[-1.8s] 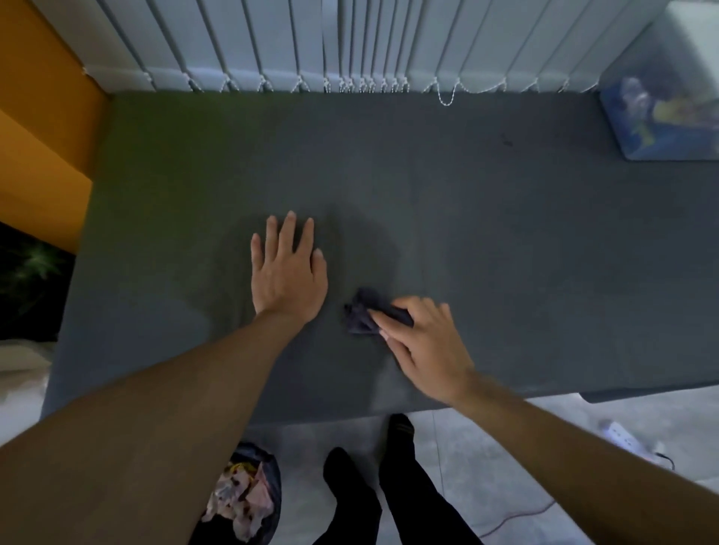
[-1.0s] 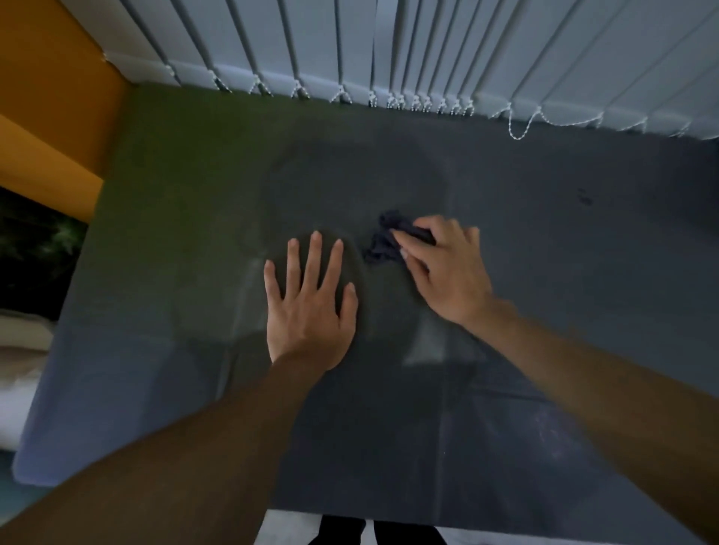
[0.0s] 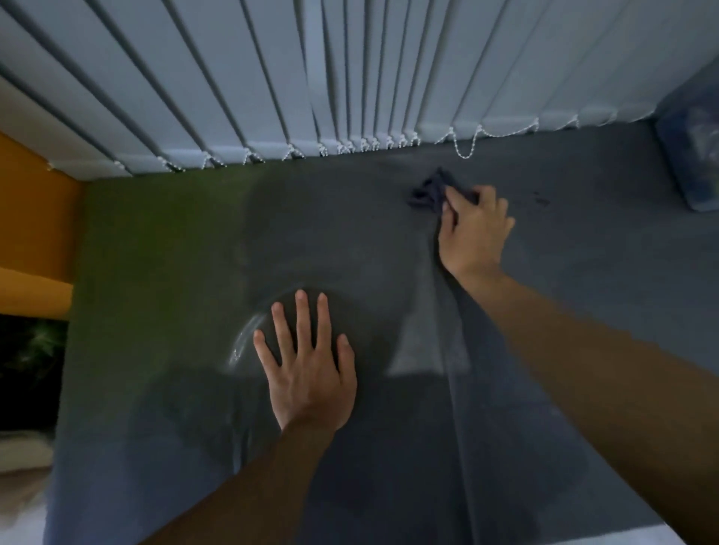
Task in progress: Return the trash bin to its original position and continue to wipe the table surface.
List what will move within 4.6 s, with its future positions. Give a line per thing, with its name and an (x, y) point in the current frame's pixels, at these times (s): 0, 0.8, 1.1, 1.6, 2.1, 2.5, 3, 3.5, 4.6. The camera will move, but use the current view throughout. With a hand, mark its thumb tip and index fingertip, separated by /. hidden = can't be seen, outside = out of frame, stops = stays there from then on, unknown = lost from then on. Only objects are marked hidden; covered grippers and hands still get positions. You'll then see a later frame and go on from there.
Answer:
dark blue cleaning cloth: (440, 192) (554, 198) (487, 191) (543, 176) (579, 196) (569, 173) (556, 184) (580, 253) (531, 431)
left hand: (338, 340)/(314, 301) (424, 242)/(404, 203) (424, 242)/(404, 203) (427, 244)/(423, 209) (494, 226)/(477, 185) (495, 224)/(477, 183) (494, 223)/(480, 181) (468, 271)/(464, 232) (520, 349)/(530, 307)
right hand: (449, 209)/(447, 194) (556, 216)/(565, 199) (497, 205)/(493, 187) (549, 197)/(549, 180) (586, 219)/(585, 198) (568, 191)/(561, 178) (572, 200)/(565, 185) (589, 276)/(590, 258) (545, 457)/(544, 425)

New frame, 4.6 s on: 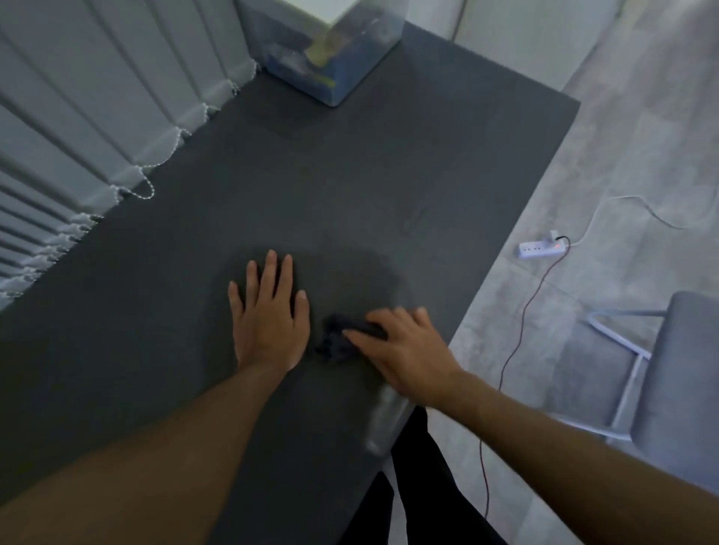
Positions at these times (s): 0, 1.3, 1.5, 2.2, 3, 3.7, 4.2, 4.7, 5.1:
dark blue cleaning cloth: (346, 338) (361, 200) (375, 140) (306, 156) (330, 183) (413, 191) (435, 220) (443, 187) (435, 151)
left hand: (298, 292)/(282, 258) (337, 252)/(302, 221) (336, 253)/(302, 224) (336, 255)/(302, 228) (336, 254)/(302, 227) (342, 252)/(327, 232) (390, 194)/(372, 166) (396, 195)/(374, 164) (396, 195)/(373, 164)
right hand: (367, 345)/(350, 325) (378, 205)/(365, 190) (385, 155)/(381, 142) (328, 159)/(313, 147) (351, 188)/(333, 177) (422, 212)/(415, 190) (450, 238)/(438, 216) (457, 200)/(446, 184) (446, 167)/(438, 148)

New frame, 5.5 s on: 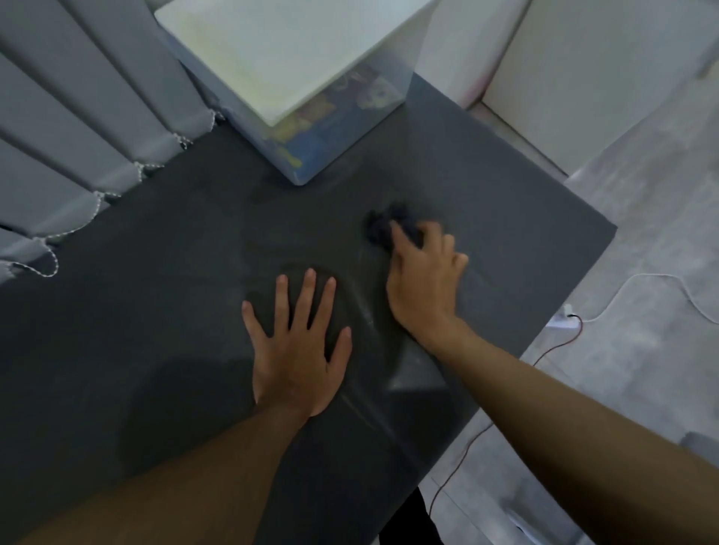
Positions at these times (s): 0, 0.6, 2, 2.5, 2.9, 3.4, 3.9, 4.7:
dark blue cleaning cloth: (392, 227) (343, 199) (474, 112) (504, 165) (563, 193) (588, 213) (550, 216) (636, 294)
left hand: (344, 326)/(324, 279) (343, 330)/(324, 282) (388, 250)/(350, 214) (386, 249)/(362, 215) (420, 271)/(394, 232) (440, 283)/(407, 236) (442, 283)/(408, 236) (458, 187)/(416, 104)
right hand: (401, 254)/(395, 224) (367, 210)/(351, 192) (472, 139)/(467, 118) (500, 192)/(496, 168) (561, 212)/(554, 190) (580, 233)/(577, 211) (551, 226)/(550, 202) (590, 150)/(609, 99)

